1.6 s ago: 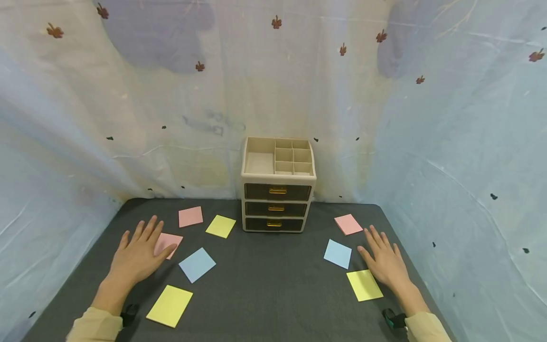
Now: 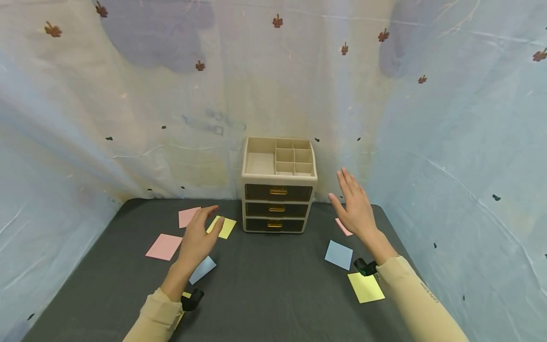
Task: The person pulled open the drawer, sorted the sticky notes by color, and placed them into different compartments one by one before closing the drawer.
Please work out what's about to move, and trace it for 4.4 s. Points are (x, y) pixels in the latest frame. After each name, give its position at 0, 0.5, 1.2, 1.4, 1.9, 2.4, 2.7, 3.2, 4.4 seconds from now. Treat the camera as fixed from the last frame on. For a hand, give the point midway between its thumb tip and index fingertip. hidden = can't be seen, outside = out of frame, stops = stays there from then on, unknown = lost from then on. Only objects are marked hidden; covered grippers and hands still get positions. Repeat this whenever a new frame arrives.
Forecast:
translucent drawer with gold handle: (279, 192) (279, 192) (279, 192) (279, 192) (279, 192) (279, 192) (279, 192) (280, 194) (279, 204)
left hand: (216, 213) (239, 208) (261, 199) (264, 196) (270, 194) (273, 192) (272, 193) (274, 196) (274, 209)
right hand: (331, 183) (319, 170) (307, 160) stops

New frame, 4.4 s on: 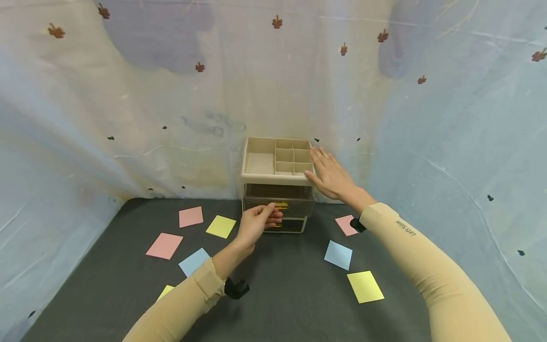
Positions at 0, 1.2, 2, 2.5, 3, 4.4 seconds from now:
translucent drawer with gold handle: (279, 203) (281, 218) stops
left hand: (273, 208) (276, 226) (276, 230) (270, 232) (245, 235) (187, 256)

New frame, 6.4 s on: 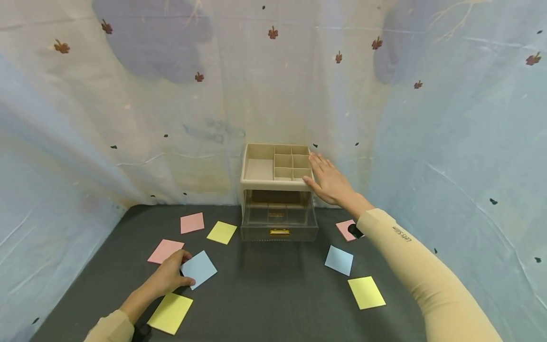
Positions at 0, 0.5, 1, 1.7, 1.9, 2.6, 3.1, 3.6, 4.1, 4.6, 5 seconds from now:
blue sticky note pad: (199, 270) (201, 269) (204, 260) (214, 236) (215, 229) (221, 207) (239, 195) (268, 194) (288, 203) (294, 212) (296, 217)
left hand: (188, 272) (189, 260) (192, 250) (196, 229) (197, 222) (202, 199) (221, 187) (252, 183) (276, 191) (287, 200) (289, 206)

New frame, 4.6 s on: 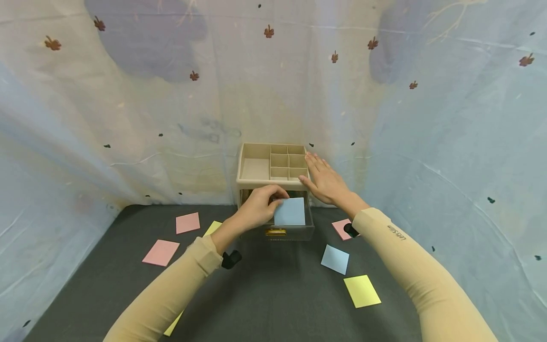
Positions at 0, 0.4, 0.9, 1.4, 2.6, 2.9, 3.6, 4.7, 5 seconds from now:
left hand: (283, 200) (285, 206) (285, 211) (285, 215) (285, 214) (283, 202) (248, 163) (244, 168) unknown

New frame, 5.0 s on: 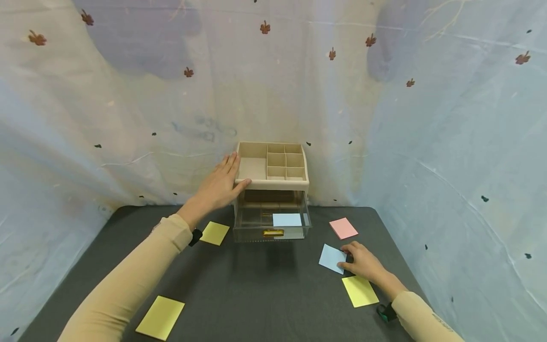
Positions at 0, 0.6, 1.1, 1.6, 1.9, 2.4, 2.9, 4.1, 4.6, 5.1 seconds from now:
blue sticky note pad: (332, 258) (333, 258) (333, 258) (334, 257) (335, 258) (336, 258) (342, 248) (346, 206) (331, 198) (314, 196)
right hand: (336, 259) (335, 260) (336, 259) (337, 256) (341, 253) (344, 253) (352, 243) (360, 204) (345, 195) (327, 191)

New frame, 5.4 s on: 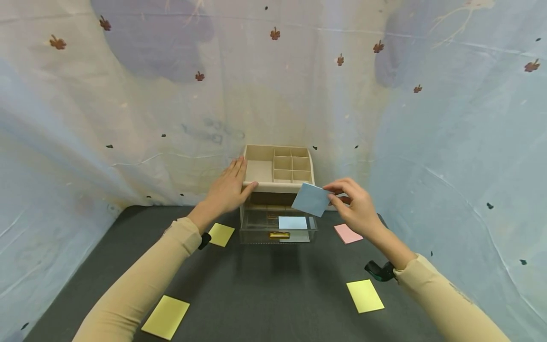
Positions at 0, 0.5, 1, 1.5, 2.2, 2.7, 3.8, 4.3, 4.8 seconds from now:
blue sticky note pad: (311, 199) (291, 209) (275, 215) (267, 221) (265, 222) stops
right hand: (323, 195) (300, 202) (283, 207) (273, 214) (268, 217) stops

